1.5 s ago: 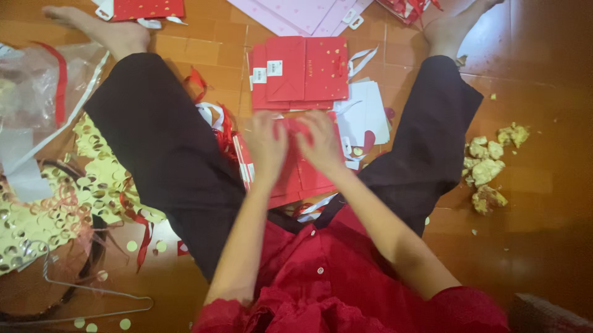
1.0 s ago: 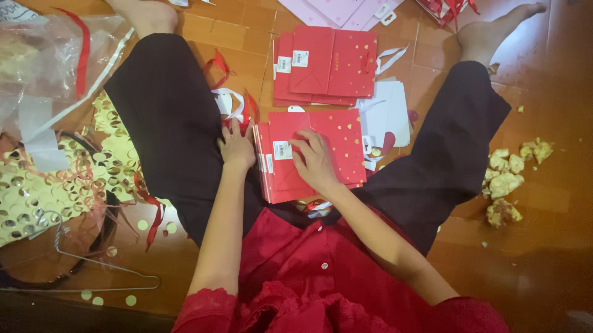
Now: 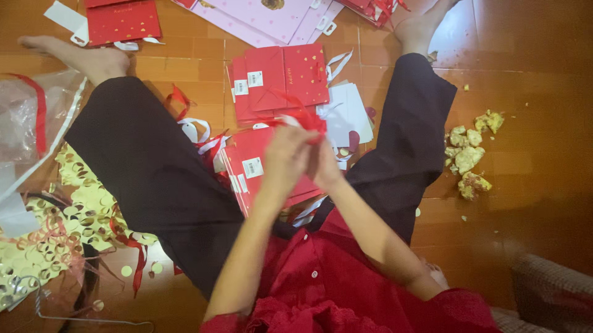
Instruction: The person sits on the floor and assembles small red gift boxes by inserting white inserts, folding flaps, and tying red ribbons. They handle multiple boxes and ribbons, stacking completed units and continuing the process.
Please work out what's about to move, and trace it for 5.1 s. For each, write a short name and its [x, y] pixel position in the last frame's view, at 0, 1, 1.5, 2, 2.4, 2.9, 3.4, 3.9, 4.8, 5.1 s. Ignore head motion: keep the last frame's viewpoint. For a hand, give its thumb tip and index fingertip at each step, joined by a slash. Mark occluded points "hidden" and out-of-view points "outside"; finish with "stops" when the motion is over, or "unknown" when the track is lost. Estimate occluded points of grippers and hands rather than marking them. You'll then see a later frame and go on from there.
bunch of red ribbons: [301, 117] [346, 128] [344, 130] [353, 126] stops
single red ribbon handle: hidden hidden hidden [320, 158] [307, 170] [305, 169] [307, 164] [279, 150] [302, 171] [299, 173]
left hand: [309, 145]/[315, 132] [322, 164]/[312, 152] [321, 166]/[301, 147] [299, 162]/[302, 162] [297, 163]/[300, 159] [301, 163]/[307, 159] [304, 165]/[305, 164] [237, 141]/[241, 141] [303, 140]/[305, 137] [300, 142]/[300, 141]
right hand: [320, 134]/[298, 132] [354, 114]/[358, 101] [341, 112]/[345, 110] [326, 133]/[321, 130] [306, 167]/[307, 162] [313, 168]/[312, 163] [312, 163]/[317, 144] [312, 164]/[309, 153] [315, 153]/[320, 134] [312, 155]/[313, 136]

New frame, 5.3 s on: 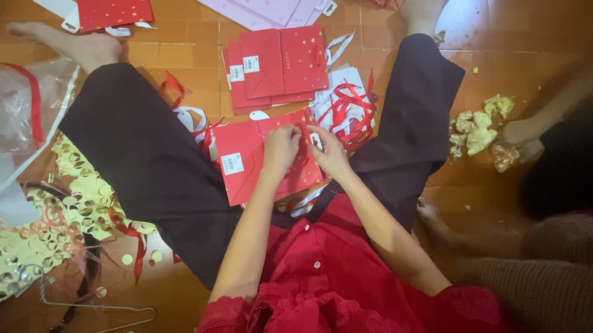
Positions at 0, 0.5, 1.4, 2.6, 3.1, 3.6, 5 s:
red gift bag with gold hearts: [266, 155] [270, 157] [274, 156] [279, 158] [280, 159] [275, 160] [267, 109]
single red ribbon handle: [299, 159] [296, 165] [302, 147] [315, 150] [321, 153] [313, 150] [283, 107]
left hand: [299, 133]/[297, 132] [300, 129]/[300, 134] [276, 123]/[291, 124] [301, 140]/[305, 135] [306, 143]/[308, 137] [321, 162]/[304, 137] [280, 138]/[266, 116]
right hand: [311, 147]/[311, 126] [314, 136]/[303, 129] [329, 123]/[330, 121] [341, 118]/[337, 118] [364, 103]/[357, 101] [353, 113]/[349, 111] [303, 132]/[306, 107]

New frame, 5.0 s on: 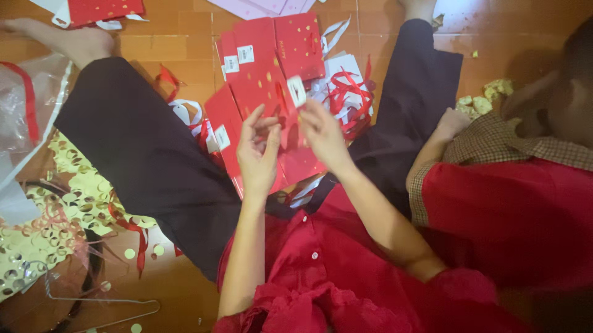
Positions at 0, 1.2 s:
red gift bag with gold hearts: [264, 100] [272, 63]
single red ribbon handle: [281, 97] [299, 60]
left hand: [278, 128]/[263, 106] [320, 158]/[304, 124]
right hand: [301, 122]/[304, 97] [341, 77]/[344, 76]

